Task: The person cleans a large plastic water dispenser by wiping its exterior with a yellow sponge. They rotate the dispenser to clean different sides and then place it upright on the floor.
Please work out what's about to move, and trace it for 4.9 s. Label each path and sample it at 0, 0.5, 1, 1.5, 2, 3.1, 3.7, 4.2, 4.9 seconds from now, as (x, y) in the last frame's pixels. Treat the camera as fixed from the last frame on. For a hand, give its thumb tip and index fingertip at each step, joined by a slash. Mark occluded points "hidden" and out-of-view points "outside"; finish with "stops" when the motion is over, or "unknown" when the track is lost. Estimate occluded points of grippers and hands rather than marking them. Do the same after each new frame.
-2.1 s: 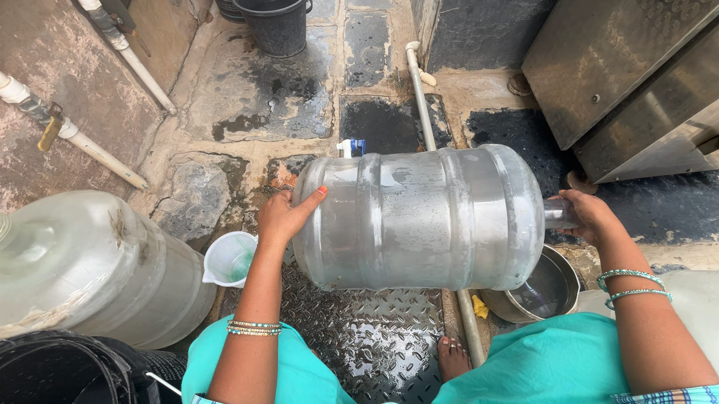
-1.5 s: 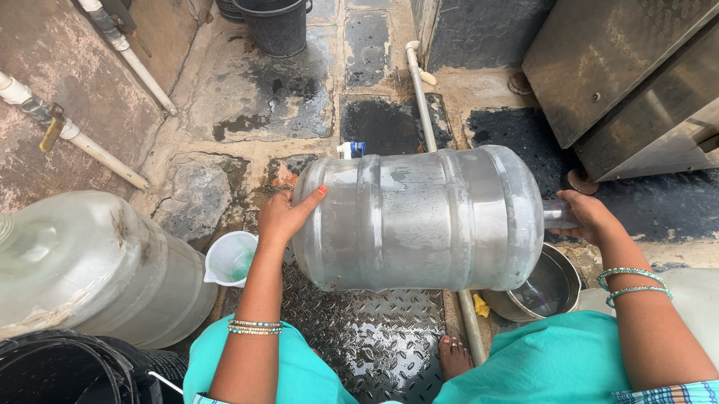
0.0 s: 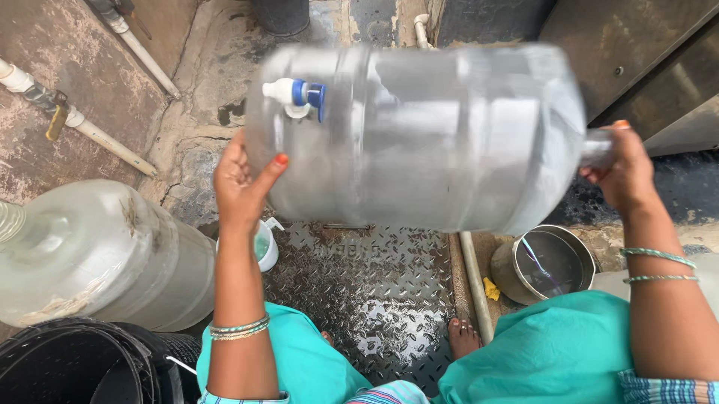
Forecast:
large clear plastic water dispenser with blue tap: (416, 137) (415, 115) (414, 150) (469, 132) (446, 187) (433, 197) (390, 115) (409, 197) (396, 116)
left hand: (280, 162)/(262, 136) (262, 195)/(239, 131) (293, 160)/(271, 144) (314, 162)/(287, 123) (346, 161)/(330, 161) (330, 164)/(310, 180) (286, 211)/(215, 135) (315, 159)/(292, 167) (276, 149)/(247, 130)
right hand: (623, 126)/(594, 141) (645, 118)/(611, 125) (606, 142)/(589, 153) (708, 144)/(669, 145) (626, 176)/(610, 190) (622, 153)/(607, 187) (708, 120)/(672, 114) (560, 174)/(550, 182) (580, 150)/(561, 149)

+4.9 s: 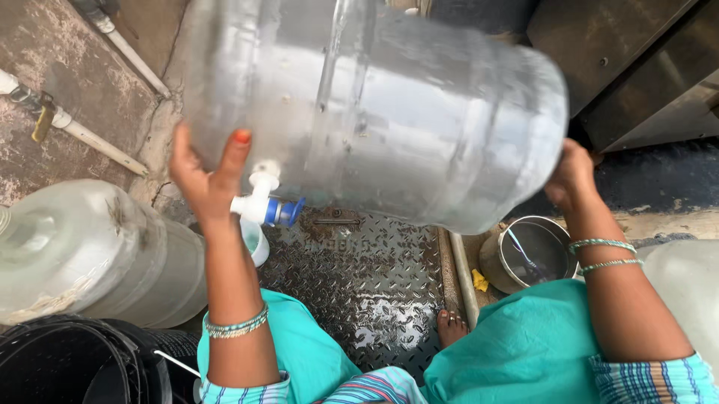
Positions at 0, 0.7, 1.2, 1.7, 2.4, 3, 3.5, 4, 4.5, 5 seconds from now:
large clear plastic water dispenser with blue tap: (376, 112) (353, 182) (403, 209) (345, 169) (381, 114) (410, 218) (434, 92) (505, 73) (421, 83) (570, 111)
left hand: (250, 153)/(220, 132) (230, 243)/(197, 167) (307, 174)/(272, 182) (219, 247)/(181, 157) (233, 230)/(221, 150) (320, 176)/(287, 188) unknown
right hand: (560, 140)/(542, 140) (647, 117)/(624, 101) (540, 183)/(532, 201) (702, 94)/(666, 92) (700, 129)/(666, 134) (543, 192)/(538, 210) (515, 158)/(494, 148) (440, 153)/(420, 144) (462, 185)/(444, 173) (594, 209)/(570, 194)

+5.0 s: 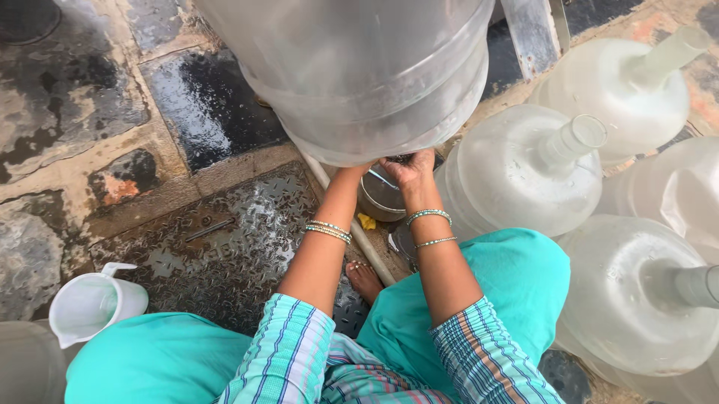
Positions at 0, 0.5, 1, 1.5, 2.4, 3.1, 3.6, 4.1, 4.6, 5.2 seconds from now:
large clear plastic water dispenser with blue tap: (354, 50) (387, 74) (412, 17) outside (456, 18) outside (465, 17) (427, 48) (473, 35) outside
left hand: (362, 102)/(348, 91) (400, 111)/(382, 97) (405, 108)/(379, 92) (400, 95)/(378, 83) (407, 118)/(388, 104) (414, 110)/(393, 98) (418, 123)/(397, 111) (414, 123)/(393, 113) (444, 137)/(412, 119) (441, 133)/(421, 114)
right hand: (418, 126)/(397, 121) (424, 153)/(415, 152) (416, 115)/(404, 108) unknown

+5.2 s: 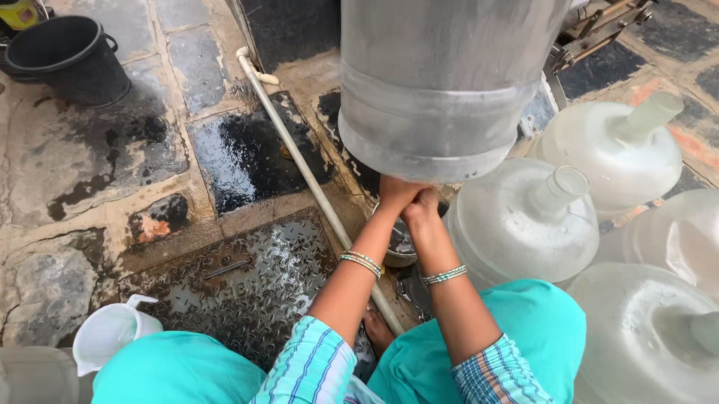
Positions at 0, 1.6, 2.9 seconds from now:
large clear plastic water dispenser with blue tap: (444, 62) hidden (193, 221)

